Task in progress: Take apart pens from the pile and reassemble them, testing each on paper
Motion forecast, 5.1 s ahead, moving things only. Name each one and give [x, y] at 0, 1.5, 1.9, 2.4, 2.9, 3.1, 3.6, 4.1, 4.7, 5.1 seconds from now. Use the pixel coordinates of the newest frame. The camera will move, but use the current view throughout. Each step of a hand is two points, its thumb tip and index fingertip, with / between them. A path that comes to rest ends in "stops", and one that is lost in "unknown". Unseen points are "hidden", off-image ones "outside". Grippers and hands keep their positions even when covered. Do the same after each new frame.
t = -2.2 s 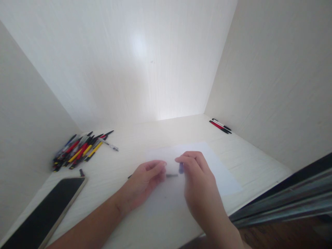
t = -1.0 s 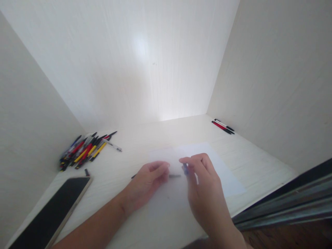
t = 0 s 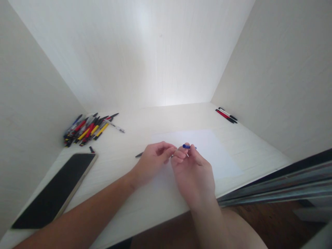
blue pen barrel: [187, 147] [179, 151] [178, 150] [179, 150] [178, 149] [186, 146] [207, 147] [199, 142] [190, 136] [190, 141]
black pen grip with ink refill: [140, 155] [140, 155] [140, 155] [140, 155] [140, 155] [140, 155] [145, 151] [149, 141] [157, 141] [160, 143]
left hand: [178, 147]/[178, 154] [171, 148]/[171, 150] [174, 148]/[173, 150] [174, 152]/[178, 146] [175, 151]/[173, 145] [161, 142]/[162, 137] [147, 147]/[146, 144] [149, 143]/[148, 144] [161, 143]/[160, 142] [164, 146]/[164, 144]
right hand: [189, 143]/[188, 146] [179, 149]/[180, 150] [178, 149]/[181, 150] [179, 149]/[181, 149] [180, 147]/[182, 150] [189, 144]/[188, 147] [208, 145]/[210, 147] unknown

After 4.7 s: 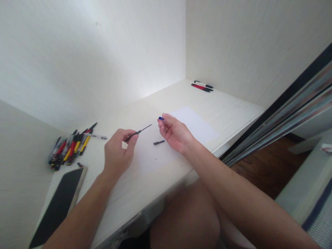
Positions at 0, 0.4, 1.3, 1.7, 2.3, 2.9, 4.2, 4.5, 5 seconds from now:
blue pen barrel: [162, 119] [161, 124] [162, 124] [161, 126] [157, 130] [157, 129] [160, 128] stops
black pen grip with ink refill: [133, 135] [134, 136] [133, 136] [136, 138] [137, 138] [140, 137] [139, 133] stops
left hand: [135, 136]/[135, 135] [138, 137]/[137, 135] [138, 136]/[137, 135] [141, 138]/[141, 136] [143, 138]/[139, 135] [140, 137]/[141, 140] [137, 133]/[136, 128] [134, 130]/[134, 136] [134, 131]/[135, 131]
right hand: [162, 115]/[164, 115] [163, 119]/[163, 121] [162, 119]/[164, 121] [157, 122]/[159, 123] [151, 128]/[154, 129] [149, 128]/[153, 120] [149, 124]/[150, 130] [149, 125]/[150, 129] [151, 122]/[152, 129]

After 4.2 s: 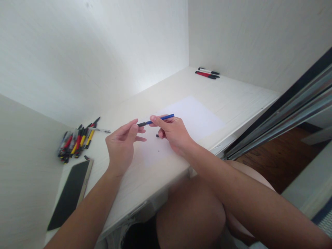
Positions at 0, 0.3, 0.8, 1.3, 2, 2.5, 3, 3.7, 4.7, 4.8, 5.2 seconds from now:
left hand: [138, 125]/[137, 120] [134, 122]/[136, 128] [134, 123]/[136, 123] [134, 121]/[138, 136] [135, 121]/[134, 141] [135, 122]/[139, 137] [142, 129]/[143, 138] [141, 126]/[140, 140] [142, 130]/[143, 137] [142, 131]/[142, 137] [137, 122]/[139, 142]

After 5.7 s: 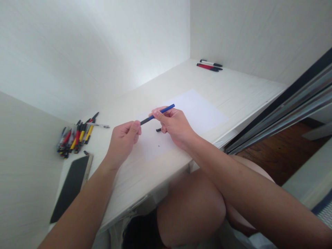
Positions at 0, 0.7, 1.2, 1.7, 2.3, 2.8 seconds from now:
blue pen barrel: [162, 111] [164, 107] [170, 117] [171, 115] [165, 116] [153, 108]
black pen grip with ink refill: [144, 122] [146, 120] [148, 128] [150, 126] [149, 127] [135, 125]
left hand: [140, 121]/[139, 136] [141, 121]/[139, 139] [146, 123]/[136, 142] [149, 125]/[140, 141] [148, 125]/[153, 135] [140, 122]/[145, 123]
right hand: [151, 109]/[152, 115] [153, 99]/[154, 113] [155, 103]/[163, 128] [154, 102]/[161, 121] [148, 107]/[161, 127] [153, 130]/[153, 129]

